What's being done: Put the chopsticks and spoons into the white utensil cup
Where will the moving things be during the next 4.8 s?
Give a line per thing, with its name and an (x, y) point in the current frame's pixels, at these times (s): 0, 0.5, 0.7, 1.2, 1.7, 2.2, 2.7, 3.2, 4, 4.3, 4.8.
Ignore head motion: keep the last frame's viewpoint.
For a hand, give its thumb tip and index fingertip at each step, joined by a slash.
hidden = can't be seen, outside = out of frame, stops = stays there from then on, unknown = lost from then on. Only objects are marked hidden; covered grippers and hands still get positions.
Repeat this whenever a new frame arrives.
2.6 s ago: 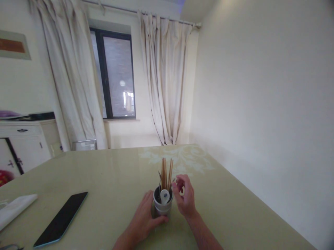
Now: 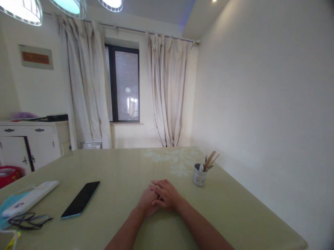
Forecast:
white utensil cup: (200, 176) (200, 176) (200, 176) (200, 176) (200, 176) (201, 176) (183, 177) (161, 191) (159, 195) (158, 196) (157, 199)
white ceramic spoon: (201, 169) (201, 169) (201, 169) (201, 169) (202, 169) (202, 170) (184, 170) (162, 183) (159, 187) stops
bunch of wooden chopsticks: (210, 162) (210, 162) (210, 162) (210, 162) (210, 162) (211, 163) (190, 160) (163, 167) (160, 171) (159, 173) (158, 173)
right hand: (149, 207)/(148, 188) (149, 213)/(157, 200) (151, 209)/(157, 201) (182, 172)/(183, 170) (203, 166)/(208, 174) (202, 167)/(210, 172) (187, 168)/(190, 170) (166, 179)/(164, 177) (164, 187)/(162, 177) (163, 190)/(159, 178) unknown

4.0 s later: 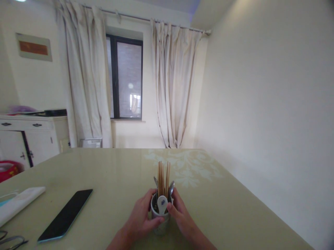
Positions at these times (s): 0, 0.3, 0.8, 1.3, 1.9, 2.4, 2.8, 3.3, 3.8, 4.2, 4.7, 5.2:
white utensil cup: (161, 213) (160, 216) (160, 221) stops
small metal spoon: (156, 183) (156, 187) (161, 190) stops
bunch of wooden chopsticks: (163, 181) (162, 184) (160, 184) (162, 186) (160, 180) (121, 156) (126, 188) (139, 181) (139, 191) (133, 192) (133, 196) (133, 198)
left hand: (165, 220)/(163, 195) (159, 224)/(159, 195) (154, 171)/(159, 170) (170, 175)/(171, 173) (162, 155)/(163, 164) (104, 138)/(110, 142) (127, 165)/(129, 167) (138, 186)/(140, 184) (133, 195)/(141, 187) (130, 194)/(135, 193) (131, 198)/(137, 194) (140, 197)/(137, 192)

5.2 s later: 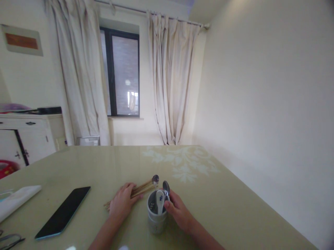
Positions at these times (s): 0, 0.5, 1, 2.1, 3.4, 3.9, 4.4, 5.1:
white utensil cup: (157, 213) (157, 213) (157, 213) (157, 213) (157, 213) (167, 226) stops
large metal spoon: (166, 190) (166, 190) (166, 190) (166, 190) (168, 192) (185, 187) (167, 183) (156, 184)
bunch of wooden chopsticks: (131, 194) (132, 194) (133, 195) (135, 193) (138, 191) stops
left hand: (139, 193)/(136, 188) (138, 193)/(138, 187) (142, 199)/(137, 186) (130, 189)/(127, 184) (156, 198)/(158, 190) (158, 202)/(164, 196) (147, 195)/(160, 196) (146, 190)/(149, 189)
right hand: (166, 203)/(157, 193) (165, 204)/(159, 188) (166, 203)/(158, 189) (166, 202)/(159, 191) (169, 188)/(166, 190) (195, 172)/(192, 175) (178, 178)/(178, 182) (168, 184)/(169, 189)

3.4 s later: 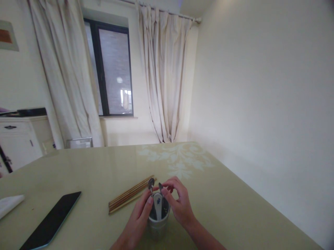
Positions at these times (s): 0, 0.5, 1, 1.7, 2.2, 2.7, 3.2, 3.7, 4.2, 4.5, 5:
white utensil cup: (159, 219) (162, 225) stops
large metal spoon: (162, 191) (180, 184) (162, 182) (149, 185) (125, 177) (126, 181) stops
small metal spoon: (151, 189) (151, 189) (151, 189) (151, 189) (151, 189) (153, 195) (161, 190) (171, 176) (159, 177) (155, 180) (139, 177)
left hand: (151, 197)/(154, 189) (154, 201)/(160, 194) (142, 195)/(156, 195) (141, 190)/(145, 188) (119, 184)/(122, 184) (119, 186)/(122, 186) (120, 187)/(124, 186) (120, 186)/(123, 186) (146, 189)/(152, 183) (148, 190)/(151, 185) (129, 185)/(135, 184)
right hand: (164, 187)/(162, 188) (190, 169)/(188, 171) (173, 176)/(174, 179) (163, 182)/(165, 186) (175, 183)/(162, 185) (172, 190)/(158, 189) (183, 179)/(170, 175) (191, 171)/(184, 166) (176, 177)/(169, 174) (172, 179)/(165, 176) (173, 182)/(161, 181)

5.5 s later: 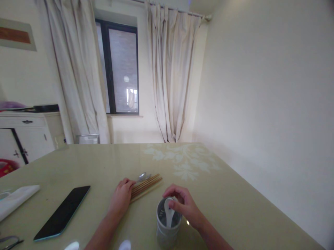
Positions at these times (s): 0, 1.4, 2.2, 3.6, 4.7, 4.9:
white utensil cup: (169, 223) (169, 223) (169, 223) (169, 223) (170, 194) (172, 188)
white ceramic spoon: (169, 212) (175, 194) (166, 186) (132, 180) stops
small metal spoon: (144, 178) (149, 184) stops
left hand: (131, 184)/(137, 184) (129, 184)/(133, 184) (154, 190)/(158, 184) (151, 200)/(157, 182) (146, 197)/(152, 191) (141, 193)/(145, 188)
right hand: (168, 203)/(165, 198) (182, 176)/(180, 179) (173, 181)/(176, 183) (179, 180)/(170, 184) (165, 199)/(173, 173) (168, 192)/(177, 170)

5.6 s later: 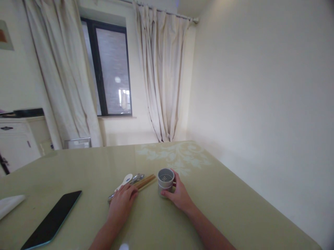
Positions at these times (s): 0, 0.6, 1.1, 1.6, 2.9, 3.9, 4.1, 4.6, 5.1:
white utensil cup: (166, 183) (155, 197) (154, 198) (154, 197) (160, 204) stops
wooden chopstick: hidden (146, 176) (166, 190) (179, 170) (160, 179) stops
wooden chopstick: hidden hidden hidden hidden (145, 189) (179, 176) (164, 179) stops
wooden chopstick: hidden hidden hidden hidden hidden hidden hidden (165, 179) (193, 167)
left hand: (135, 192)/(138, 194) (138, 187)/(140, 187) (145, 208)/(157, 196) (146, 191)/(150, 180) (138, 193)/(141, 195) (131, 191)/(133, 192) (131, 191)/(131, 192) (149, 192)/(152, 193) (130, 190)/(132, 191)
right hand: (162, 193)/(168, 171) (151, 215)/(155, 180) (165, 193)/(158, 189) (182, 170)/(179, 172) (168, 177)/(165, 185) (183, 169)/(181, 167) (173, 174)/(169, 175) (162, 180)/(160, 185) (201, 162)/(198, 163)

